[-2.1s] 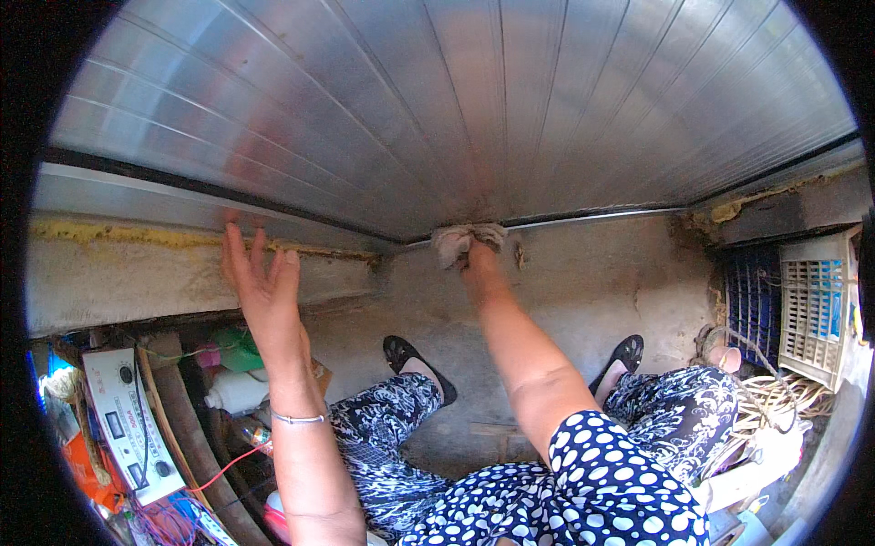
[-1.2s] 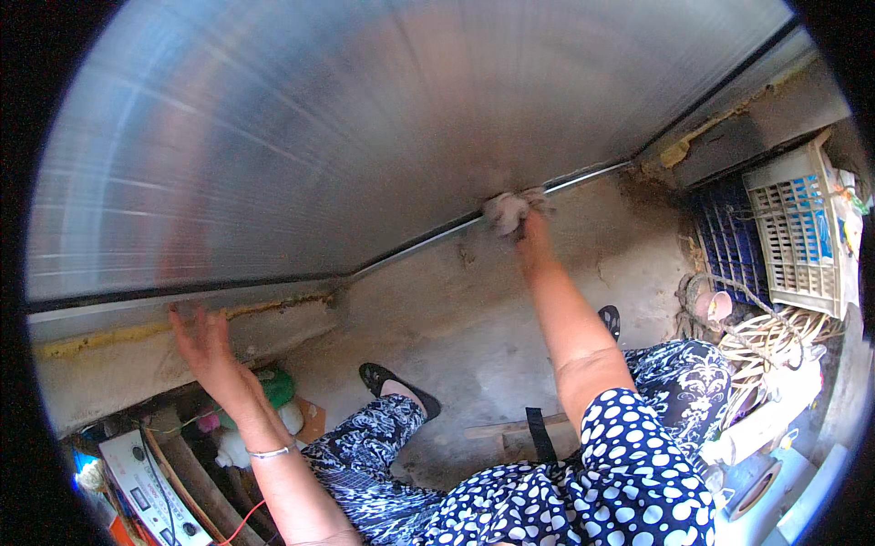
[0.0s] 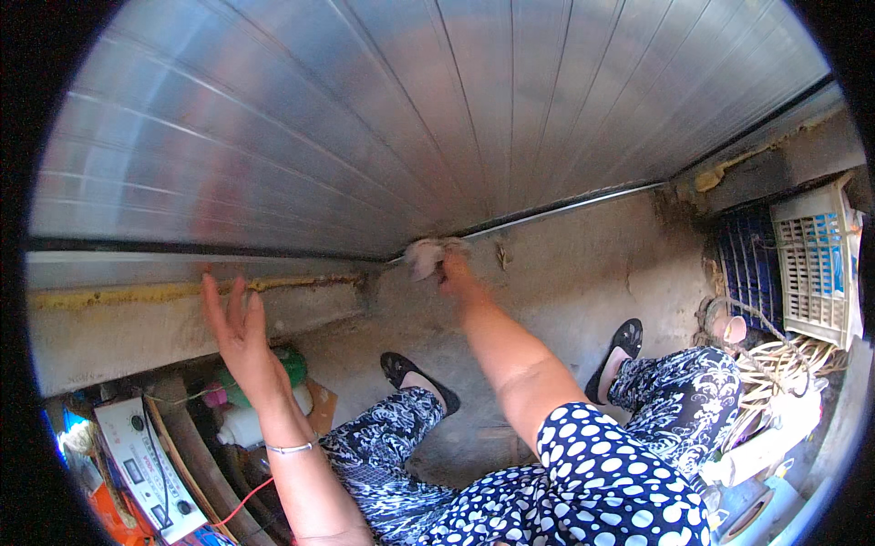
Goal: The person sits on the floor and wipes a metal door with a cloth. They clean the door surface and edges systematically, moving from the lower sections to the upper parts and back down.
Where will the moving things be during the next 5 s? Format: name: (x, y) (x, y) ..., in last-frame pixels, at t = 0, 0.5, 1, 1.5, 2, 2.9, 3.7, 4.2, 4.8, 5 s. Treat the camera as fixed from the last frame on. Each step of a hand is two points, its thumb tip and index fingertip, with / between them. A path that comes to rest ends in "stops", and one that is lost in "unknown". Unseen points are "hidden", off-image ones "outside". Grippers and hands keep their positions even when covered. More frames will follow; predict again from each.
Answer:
gray cleaning cloth: (432, 255) (492, 238) (618, 204) (558, 216) (421, 254) (550, 232) (534, 353) (534, 368) (404, 339) (162, 337)
left hand: (253, 297)/(210, 273) (239, 276)/(200, 259) (225, 284)/(192, 275) (233, 288)/(196, 277) (253, 290)/(208, 265) (346, 282)/(342, 253) (483, 370)/(493, 339) (467, 360)/(457, 341) (387, 336)/(377, 296) (142, 329)/(123, 289)
right hand: (435, 268)/(431, 253) (501, 238)/(495, 235) (617, 197)/(614, 196) (561, 214)/(555, 207) (429, 249)/(423, 251) (546, 215)/(537, 204) (577, 309)/(539, 306) (561, 379)/(548, 324) (563, 378)/(564, 323) (576, 398)/(581, 346)

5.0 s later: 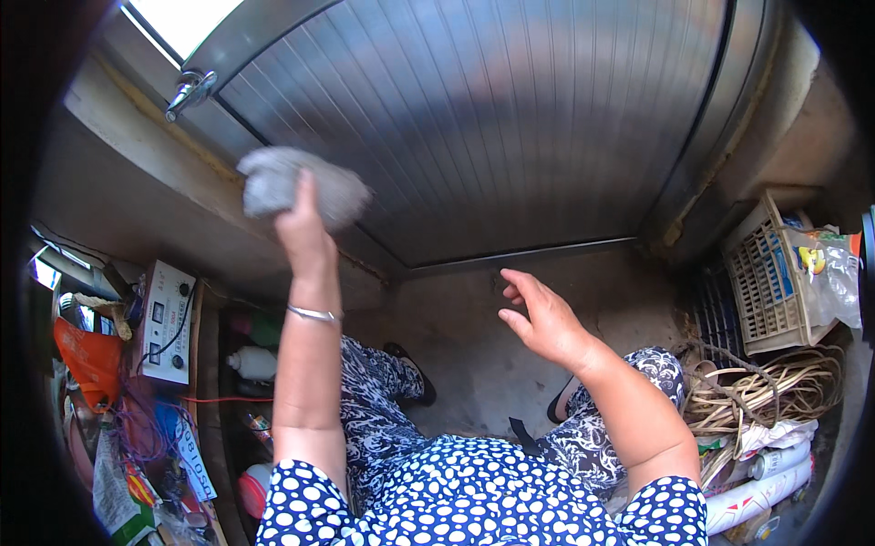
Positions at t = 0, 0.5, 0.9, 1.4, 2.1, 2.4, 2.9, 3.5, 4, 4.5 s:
gray cleaning cloth: (305, 187) (344, 64) (471, 10) (681, 15) (453, 13) (312, 73) (294, 81) outside (687, 13) (514, 3)
left hand: (307, 172)/(294, 163) (375, 86)/(348, 57) (470, 46)/(484, 21) (669, 37)/(694, 27) (441, 40)/(475, 12) (316, 98)/(320, 68) (324, 105)/(297, 91) (532, 26)/(553, 2) (682, 27)/(699, 21) (503, 18)/(536, 4)
right hand: (505, 315)/(508, 275) (495, 335)/(495, 291) (490, 339)/(488, 296) (499, 303)/(503, 268) (489, 291)/(490, 261) (482, 304)/(481, 276) (480, 317)/(475, 286) (485, 316)/(484, 289) (486, 294)/(490, 274) (494, 291)/(492, 264)

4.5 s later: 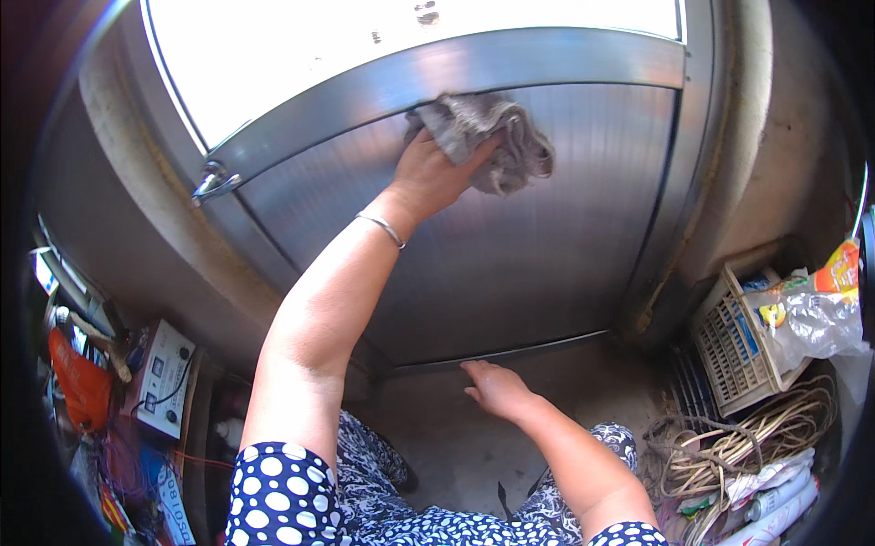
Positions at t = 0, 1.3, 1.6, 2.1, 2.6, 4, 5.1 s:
gray cleaning cloth: (483, 138) (417, 148) (532, 118) (641, 111) (503, 133) (420, 147) (636, 128)
left hand: (473, 152)/(500, 138) (443, 170)/(428, 140) (531, 160)/(534, 136) (635, 133)/(644, 120) (498, 160)/(515, 134) (440, 175)/(426, 145) (635, 156)/(641, 143)
right hand: (469, 388)/(467, 364) (466, 415)/(458, 405) (473, 404)/(468, 396) (473, 398)/(468, 391) (480, 395)/(479, 379) (469, 419)/(464, 410) (477, 393)/(472, 385)

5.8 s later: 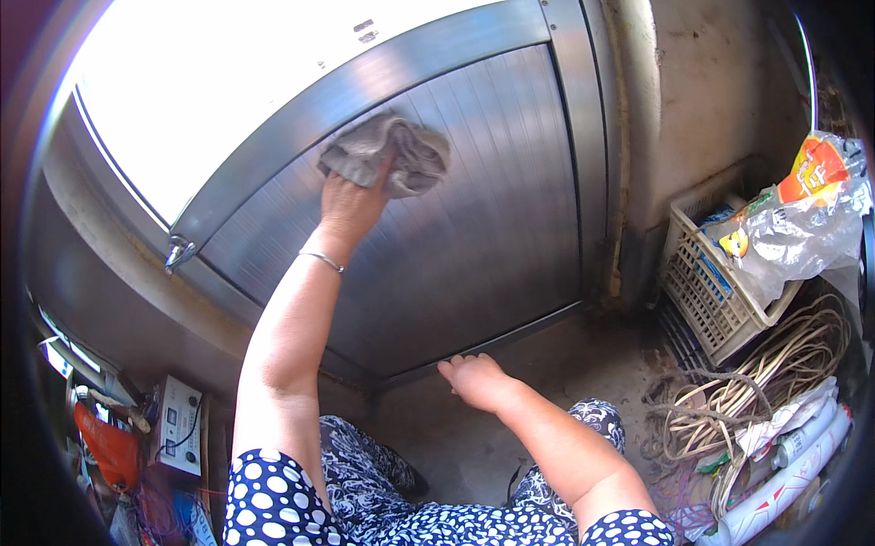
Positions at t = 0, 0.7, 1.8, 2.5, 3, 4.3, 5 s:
gray cleaning cloth: (387, 153) (355, 169) (352, 192) (345, 222) (306, 197) (313, 287) (323, 320)
left hand: (382, 177)/(391, 147) (353, 194)/(361, 161) (358, 222)/(357, 193) (351, 251)/(348, 221) (314, 216)/(306, 187) (321, 291)/(319, 276) (332, 326)/(331, 305)
right hand: (459, 383)/(452, 374) (463, 388)/(459, 373) (463, 393)/(457, 380) (460, 391)/(455, 382) (460, 402)/(449, 383) (420, 304)/(420, 294) (334, 230)/(335, 236)

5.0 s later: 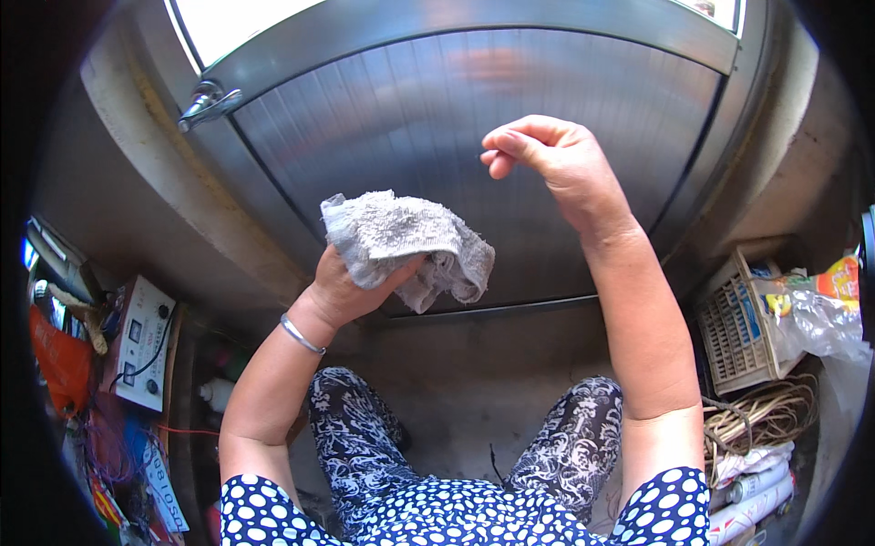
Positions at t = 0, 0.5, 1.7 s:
gray cleaning cloth: (409, 246) (545, 373) (460, 309)
left hand: (416, 256)/(430, 229) (528, 373)/(551, 296) (441, 284)/(469, 279)
right hand: (499, 138)/(490, 145) (673, 177)/(640, 197) (742, 240)/(722, 250)

